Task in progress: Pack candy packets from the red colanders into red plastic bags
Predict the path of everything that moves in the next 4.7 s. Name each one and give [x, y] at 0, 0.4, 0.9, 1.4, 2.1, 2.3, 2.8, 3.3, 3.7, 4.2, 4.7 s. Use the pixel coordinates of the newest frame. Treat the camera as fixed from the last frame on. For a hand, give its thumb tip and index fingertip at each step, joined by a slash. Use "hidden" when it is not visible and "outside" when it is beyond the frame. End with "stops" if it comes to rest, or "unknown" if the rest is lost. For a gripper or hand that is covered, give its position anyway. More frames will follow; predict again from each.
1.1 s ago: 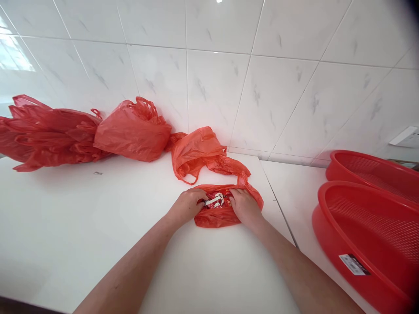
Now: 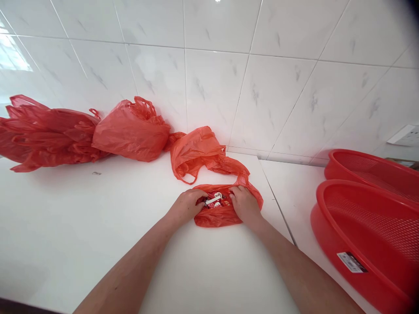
red and white candy packet: [214, 203] [214, 203] [214, 203] [214, 203] [214, 203] [214, 203] [221, 206] [221, 208] [230, 204] [226, 212] [227, 211]
left hand: [201, 203]/[211, 200] [201, 204]/[211, 200] [201, 203]/[212, 200] [202, 203]/[213, 202] [207, 200]/[213, 200] [217, 217]/[219, 213] [214, 224]/[211, 231] [210, 232]/[205, 236] [210, 215]/[203, 221] [203, 208]/[210, 204] [208, 206]/[216, 205]
right hand: [233, 193]/[229, 193] [237, 193]/[232, 190] [244, 210]/[241, 193] [245, 205]/[243, 194] [242, 205]/[241, 205] [240, 206]/[243, 209] [235, 212]/[229, 204] [234, 208]/[231, 201] [233, 213]/[231, 196] [241, 205]/[232, 202] [240, 202]/[235, 199]

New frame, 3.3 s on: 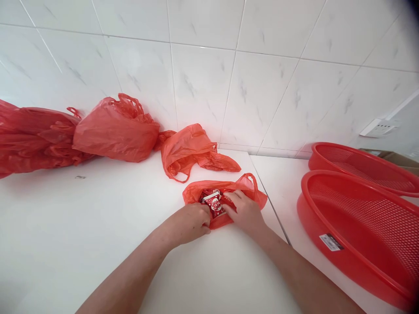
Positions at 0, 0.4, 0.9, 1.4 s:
red and white candy packet: [214, 203] [223, 199] [219, 207] [220, 206]
left hand: [204, 227]/[200, 232] [204, 211]/[197, 217] [196, 205]/[203, 201] [201, 203]/[209, 201]
right hand: [226, 203]/[224, 196] [226, 207]/[224, 191] [233, 199]/[225, 197] [233, 197]/[228, 194]

